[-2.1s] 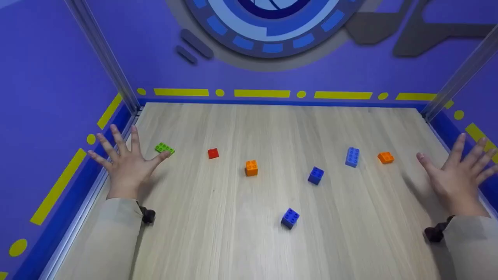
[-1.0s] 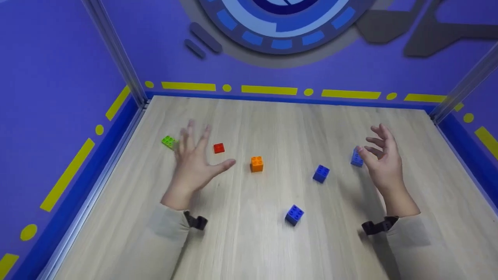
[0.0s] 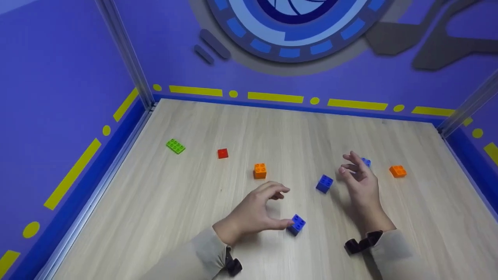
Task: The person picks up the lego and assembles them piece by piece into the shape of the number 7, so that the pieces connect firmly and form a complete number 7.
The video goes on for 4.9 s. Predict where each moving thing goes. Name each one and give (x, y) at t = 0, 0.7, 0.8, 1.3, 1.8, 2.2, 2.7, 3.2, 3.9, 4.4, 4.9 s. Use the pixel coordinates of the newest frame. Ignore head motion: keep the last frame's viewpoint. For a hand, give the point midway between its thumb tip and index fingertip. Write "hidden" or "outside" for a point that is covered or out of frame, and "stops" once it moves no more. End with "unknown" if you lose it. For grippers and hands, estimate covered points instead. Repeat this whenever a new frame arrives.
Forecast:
dark blue square brick: (324, 184) (324, 184) (324, 184) (324, 184) (324, 183) (324, 183) (324, 184) (323, 183) (324, 181) (321, 177) (313, 178)
left hand: (294, 208) (295, 227) (297, 227) (296, 228) (295, 227) (297, 227) (296, 226) (297, 226) (299, 225) (298, 224) (297, 217)
right hand: (347, 161) (329, 178) (327, 180) (325, 184) (325, 183) (325, 183) (325, 183) (325, 183) (326, 181) (325, 178) (318, 179)

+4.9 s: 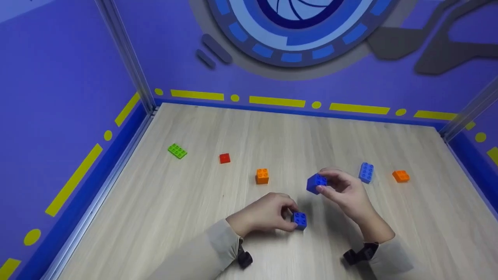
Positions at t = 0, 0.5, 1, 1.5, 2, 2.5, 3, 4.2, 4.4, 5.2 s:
dark blue square brick: (299, 221) (298, 211) stops
dark blue square brick: (316, 184) (310, 186) (306, 191) (302, 195) (300, 198) stops
left hand: (300, 223) (300, 213) (299, 208) stops
right hand: (321, 184) (315, 187) (310, 192) (305, 197) (303, 200) (303, 201) (302, 201) (280, 168) (273, 167) (266, 177)

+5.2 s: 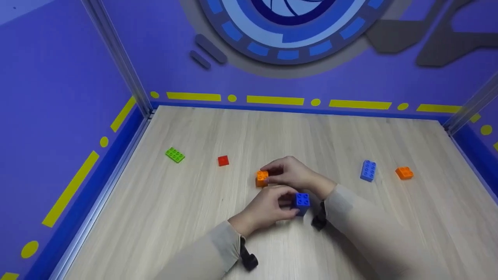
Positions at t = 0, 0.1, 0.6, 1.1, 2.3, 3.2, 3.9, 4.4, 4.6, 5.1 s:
tall orange square brick: (262, 178) (264, 177) (285, 170) (300, 176) (304, 195) stops
right hand: (266, 179) (269, 177) (289, 170) (305, 175) (307, 195) stops

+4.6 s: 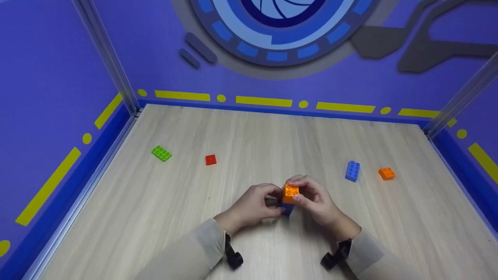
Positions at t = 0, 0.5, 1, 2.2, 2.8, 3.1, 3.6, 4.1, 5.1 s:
lime green flat brick: (161, 153) (161, 153) (161, 153) (161, 153) (161, 153) (163, 154) (163, 157) (163, 161) (215, 163)
left hand: (289, 206) (288, 207) (288, 206) (199, 163) (161, 152) (161, 155) (161, 161) (163, 167) (214, 169)

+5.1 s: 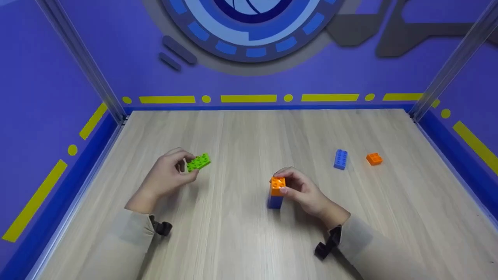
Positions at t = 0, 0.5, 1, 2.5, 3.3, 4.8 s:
lime green flat brick: (198, 163) (229, 152) (248, 157) (271, 181) stops
left hand: (201, 169) (231, 159) (249, 165) (273, 186) (272, 187) (218, 154)

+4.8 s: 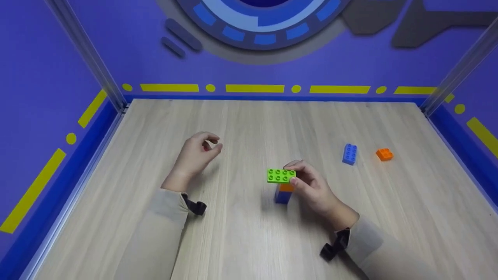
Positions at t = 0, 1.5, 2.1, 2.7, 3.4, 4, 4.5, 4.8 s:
small red square brick: hidden (202, 151) (208, 148) (211, 149) (239, 156) (255, 169) (260, 172) (260, 173)
left hand: (224, 146) (205, 156) (211, 154) (217, 153) (243, 162) (259, 175) (266, 178) (270, 180)

